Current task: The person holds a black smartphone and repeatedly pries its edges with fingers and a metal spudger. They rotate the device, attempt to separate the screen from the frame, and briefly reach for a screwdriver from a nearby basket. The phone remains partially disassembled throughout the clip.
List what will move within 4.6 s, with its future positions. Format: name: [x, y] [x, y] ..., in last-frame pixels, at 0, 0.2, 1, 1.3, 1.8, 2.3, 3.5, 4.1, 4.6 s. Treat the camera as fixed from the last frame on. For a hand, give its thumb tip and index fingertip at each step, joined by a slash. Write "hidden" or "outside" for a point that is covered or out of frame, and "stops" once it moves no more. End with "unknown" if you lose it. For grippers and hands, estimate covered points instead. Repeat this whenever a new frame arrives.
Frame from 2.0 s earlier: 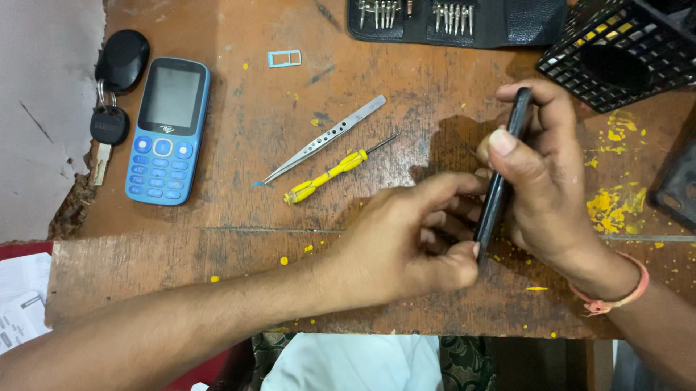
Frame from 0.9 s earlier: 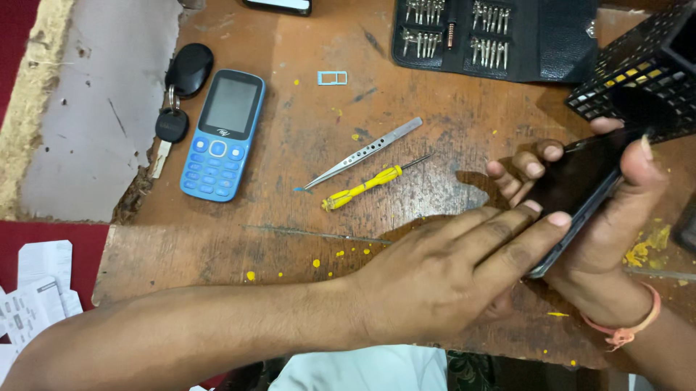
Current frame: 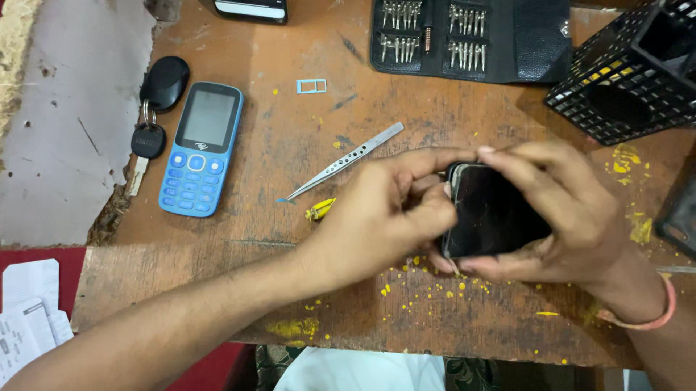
black smartphone: [498, 212] [490, 206] [489, 195] [489, 200] [512, 203] [518, 205] [504, 209] [489, 223] [488, 231]
left hand: [450, 209]/[476, 157] [440, 197]/[470, 158] [441, 235]/[474, 172] [445, 233]/[485, 181] [452, 228]/[487, 181] [458, 230]/[499, 173] [445, 214]/[470, 177] [442, 227]/[461, 195] [443, 229]/[467, 209]
right hand: [458, 255]/[484, 159] [462, 250]/[480, 158] [454, 227]/[502, 145] [459, 241]/[500, 146] [464, 233]/[545, 159] [473, 232]/[567, 182] [470, 246]/[526, 153] [445, 265]/[496, 174] [451, 273]/[505, 183]

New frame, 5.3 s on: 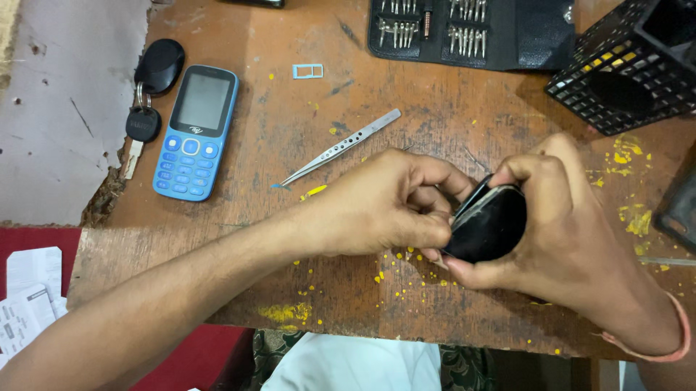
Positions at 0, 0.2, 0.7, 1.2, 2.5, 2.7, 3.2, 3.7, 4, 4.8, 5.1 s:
black smartphone: [488, 225] [492, 222] [532, 211] [543, 206] [593, 242] [563, 245] [563, 253] [565, 248] [552, 244] [587, 194] [523, 213]
left hand: [445, 242]/[480, 204] [444, 233]/[479, 202] [484, 211]/[510, 182] [477, 221]/[500, 182] [498, 274]/[512, 246] [480, 271]/[500, 250] [471, 275]/[505, 248] [474, 268]/[511, 248] [481, 269]/[502, 239] [510, 250]/[531, 213] [496, 225]/[506, 197]
right hand: [453, 259]/[510, 172] [456, 257]/[517, 168] [481, 246]/[555, 150] [494, 230]/[588, 149] [502, 271]/[628, 213] [503, 269]/[610, 227] [490, 275]/[607, 232] [480, 267]/[565, 234] [495, 267]/[605, 235] [534, 204]/[597, 154] [531, 164]/[576, 143]

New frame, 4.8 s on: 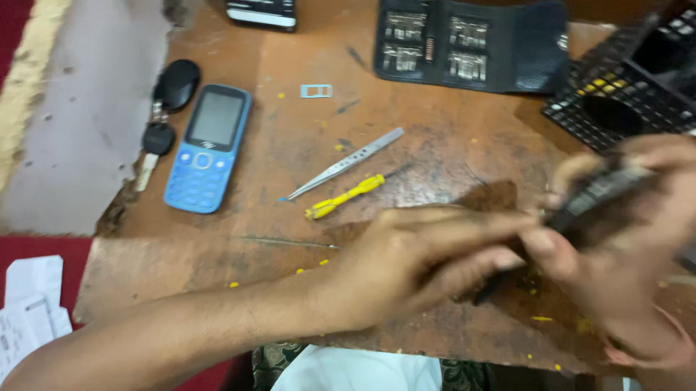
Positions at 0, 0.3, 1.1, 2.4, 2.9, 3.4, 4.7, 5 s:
black smartphone: [576, 212] [519, 229] [502, 236] [478, 150] [469, 155] [428, 216] [488, 225] [486, 225]
left hand: [505, 264]/[524, 228] [492, 240]/[502, 214] [471, 222]/[476, 221] [415, 157]/[438, 111] [398, 149]/[432, 120] [405, 145]/[432, 165] [451, 218]/[470, 173] [444, 212]/[462, 176]
right hand: [528, 221]/[586, 174] [526, 182]/[567, 163] [521, 179]/[556, 173] [552, 132]/[559, 113] [536, 171]/[572, 84] [470, 262]/[462, 174] [454, 257]/[498, 179] [450, 257]/[496, 178]

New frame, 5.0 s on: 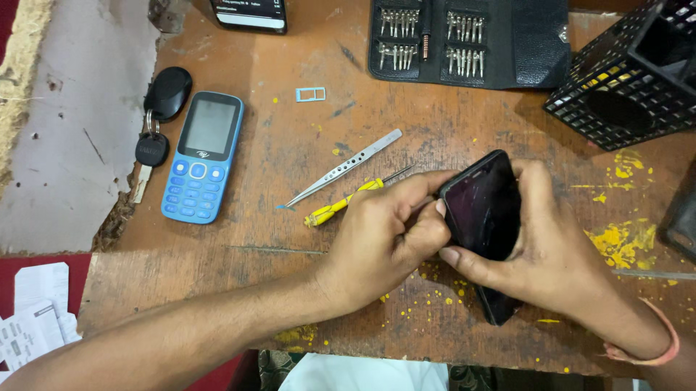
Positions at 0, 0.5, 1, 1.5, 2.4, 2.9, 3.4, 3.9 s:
black smartphone: [486, 223] [496, 216] [496, 213] [490, 228] [508, 223] [538, 200] [544, 197] [556, 191]
left hand: [442, 211]/[461, 173] [449, 217]/[472, 187] [436, 224]/[453, 190] [437, 217]/[458, 202] [458, 239]/[464, 242] [508, 306]/[503, 214] [484, 288]/[508, 205] [465, 305]/[494, 205]
right hand: [450, 255]/[497, 174] [468, 253]/[515, 167] [477, 252]/[509, 166] [472, 262]/[509, 180] [492, 273]/[512, 169] [528, 200]/[565, 111] [536, 211]/[584, 112] [490, 258]/[617, 100]

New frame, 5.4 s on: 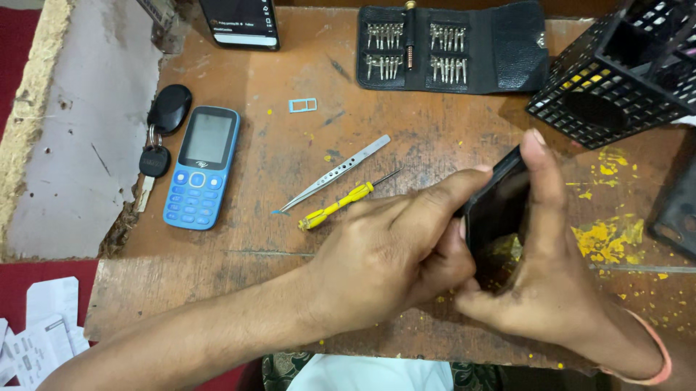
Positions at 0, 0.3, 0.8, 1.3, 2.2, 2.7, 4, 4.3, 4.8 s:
black smartphone: [496, 212] [481, 203] [478, 204] [468, 207] [484, 218] [494, 222] [477, 211] [482, 213] [459, 223]
left hand: [457, 229]/[469, 173] [441, 208]/[444, 158] [426, 209]/[429, 171] [430, 202]/[425, 167] [420, 193]/[431, 178] [422, 197]/[437, 180] [423, 195]/[439, 174] [428, 197]/[450, 176] [365, 109]/[354, 81]
right hand: [464, 286]/[543, 139] [467, 267]/[524, 128] [468, 270]/[479, 146] [467, 268]/[481, 154] [489, 275]/[467, 160] [518, 274]/[480, 170] [488, 277]/[478, 164] [491, 284]/[480, 159] [475, 288]/[475, 166]

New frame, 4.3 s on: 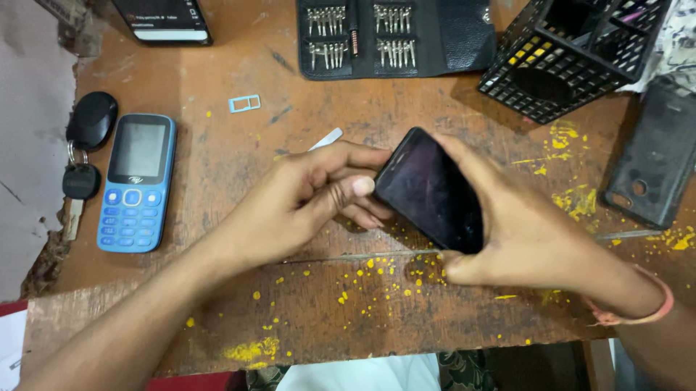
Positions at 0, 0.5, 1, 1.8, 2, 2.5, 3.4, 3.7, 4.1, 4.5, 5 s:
black smartphone: [433, 193] [414, 205] [425, 201] [436, 217] [440, 217] [436, 217] [436, 217] [445, 219] stops
metal tweezers: [325, 140] [325, 140] [283, 162] [272, 135] [307, 147] [312, 148] [321, 155] [310, 176] [309, 189] stops
left hand: [373, 183]/[398, 159] [288, 91]/[271, 60] [297, 181]/[253, 156] [278, 158]/[276, 136] [312, 165]/[308, 153] [321, 166]/[319, 155] [357, 196]/[317, 151] [355, 203]/[310, 167] [349, 205]/[320, 179] [344, 199]/[322, 178] [338, 198]/[317, 175]
right hand: [449, 263]/[430, 138] [435, 269]/[427, 146] [440, 266]/[429, 148] [446, 267]/[421, 167] [450, 266]/[423, 167] [441, 267]/[420, 166] [439, 268]/[417, 163] [448, 265]/[420, 169] [456, 255]/[420, 167] [460, 254]/[424, 166] [453, 253]/[427, 168]

